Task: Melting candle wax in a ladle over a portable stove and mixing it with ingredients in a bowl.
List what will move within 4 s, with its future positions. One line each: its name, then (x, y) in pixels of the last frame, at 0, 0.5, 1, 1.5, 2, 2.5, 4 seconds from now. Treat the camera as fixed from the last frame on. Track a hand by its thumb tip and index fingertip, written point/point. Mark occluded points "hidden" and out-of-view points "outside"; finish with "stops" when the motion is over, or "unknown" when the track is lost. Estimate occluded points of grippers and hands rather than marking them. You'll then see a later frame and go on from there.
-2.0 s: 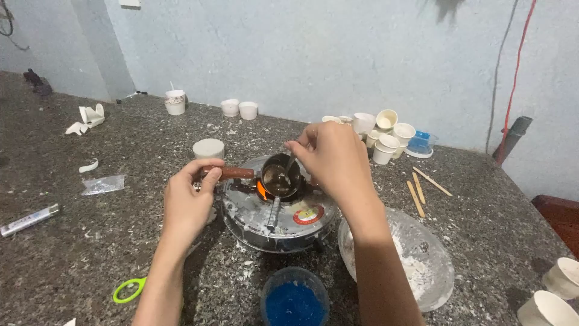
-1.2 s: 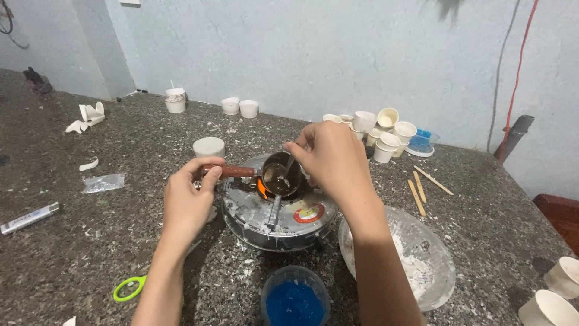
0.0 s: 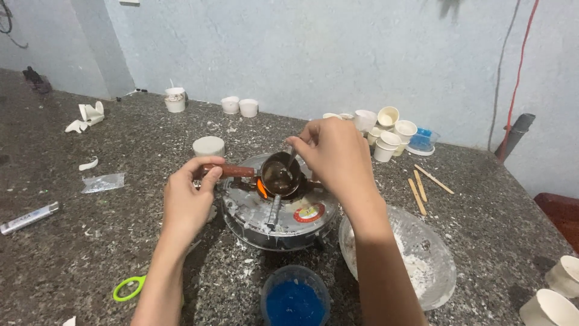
thin metal stirring tool: (291, 159) (294, 158) (296, 157) (296, 158) (298, 157) (297, 158) (302, 154)
left hand: (216, 169)/(223, 161) (217, 171)/(226, 162) (219, 174)/(227, 168) (220, 169)/(224, 168) (223, 172)/(227, 171) (226, 173)/(228, 173) (213, 185)/(217, 188)
right hand: (296, 140)/(300, 151) (300, 137)/(301, 147) (303, 139)/(304, 147) (305, 138)/(305, 146) (303, 137)/(306, 149) (305, 138)/(306, 149) (307, 138)/(320, 156)

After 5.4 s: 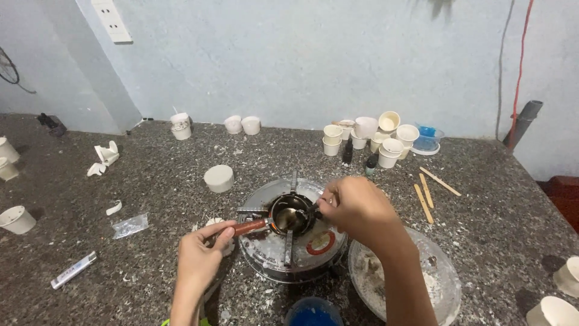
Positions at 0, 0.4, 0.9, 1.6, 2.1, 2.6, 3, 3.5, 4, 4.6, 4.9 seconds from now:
thin metal stirring tool: (312, 209) (311, 209) (302, 213) (298, 214) (292, 216) (290, 216) (298, 214) (301, 206) (301, 206) (297, 207) (295, 209)
right hand: (324, 207)/(330, 221) (318, 203)/(323, 218) (311, 204)/(317, 223) (305, 204)/(320, 220) (299, 205)/(306, 224) (296, 204)/(300, 221) (302, 205)/(309, 222) (311, 191)/(312, 206) (307, 194)/(311, 210) (301, 199)/(306, 218) (297, 199)/(298, 209)

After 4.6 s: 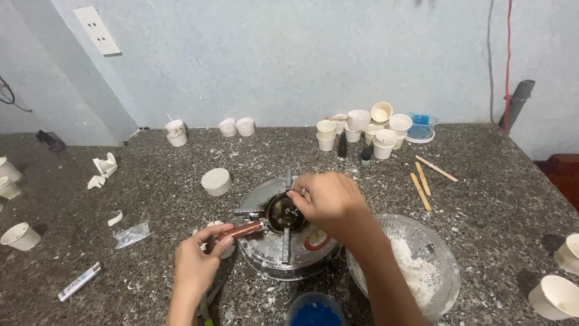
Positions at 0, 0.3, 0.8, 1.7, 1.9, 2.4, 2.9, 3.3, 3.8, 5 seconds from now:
right hand: (292, 196)/(299, 214) (289, 196)/(291, 207) (286, 208)/(290, 211) (286, 207)/(285, 206) (284, 205)/(285, 205) (285, 202)/(284, 209) (285, 208)/(285, 207) (286, 208)/(284, 211) (292, 196)/(291, 201) (308, 197)/(312, 205)

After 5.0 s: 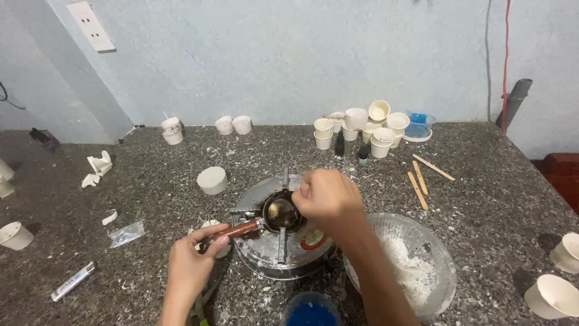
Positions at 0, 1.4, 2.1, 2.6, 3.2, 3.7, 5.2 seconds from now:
thin metal stirring tool: (292, 206) (293, 207) (284, 206) (293, 199) (295, 204) (276, 211) (292, 204)
right hand: (304, 196)/(309, 204) (300, 189)/(310, 200) (286, 191)/(291, 205) (306, 180)/(314, 195) (304, 184)/(313, 197) (278, 198)/(292, 210) (298, 187)/(305, 202)

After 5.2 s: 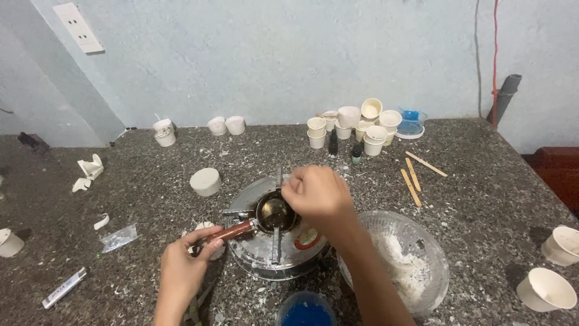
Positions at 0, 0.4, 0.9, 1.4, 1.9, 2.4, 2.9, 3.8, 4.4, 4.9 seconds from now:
small metal ladle with wooden handle: (267, 215) (264, 215) (266, 214) (264, 215) (267, 215) (268, 214) (267, 212) (270, 214) (270, 203) (263, 191)
thin metal stirring tool: (285, 204) (270, 213) (280, 208) (270, 213) (286, 211) (285, 200) (287, 197) (287, 195) (293, 187) (304, 190)
left hand: (220, 241)/(220, 228) (220, 242)/(219, 227) (220, 244)/(220, 228) (220, 244)/(220, 226) (220, 243)/(221, 227) (219, 235)/(221, 220) (214, 228)/(211, 216) (222, 238)/(227, 228) (235, 231)/(229, 220) (228, 225)/(220, 212)
right hand: (291, 186)/(298, 201) (272, 204)/(277, 217) (286, 190)/(293, 206) (274, 204)/(279, 221) (294, 202)/(297, 214) (291, 186)/(305, 200) (292, 182)/(309, 200) (290, 184)/(294, 204) (299, 178)/(298, 187) (322, 190)/(322, 205)

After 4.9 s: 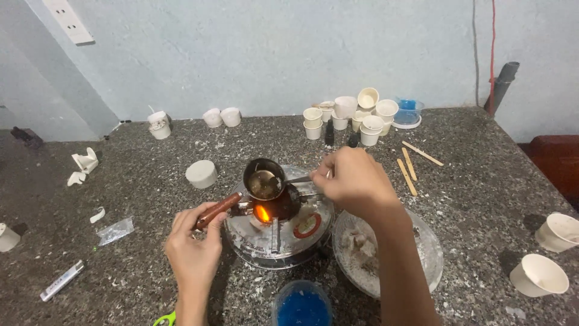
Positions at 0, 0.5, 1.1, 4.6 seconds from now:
small metal ladle with wooden handle: (258, 182) (257, 182) (254, 180) outside
thin metal stirring tool: (298, 180) (289, 184) (285, 184) outside
left hand: (222, 217)/(214, 204) (223, 215)/(215, 203) (224, 215)/(214, 203) outside
right hand: (315, 180)/(316, 195) (300, 183)/(309, 197) (298, 189)/(311, 196) unknown

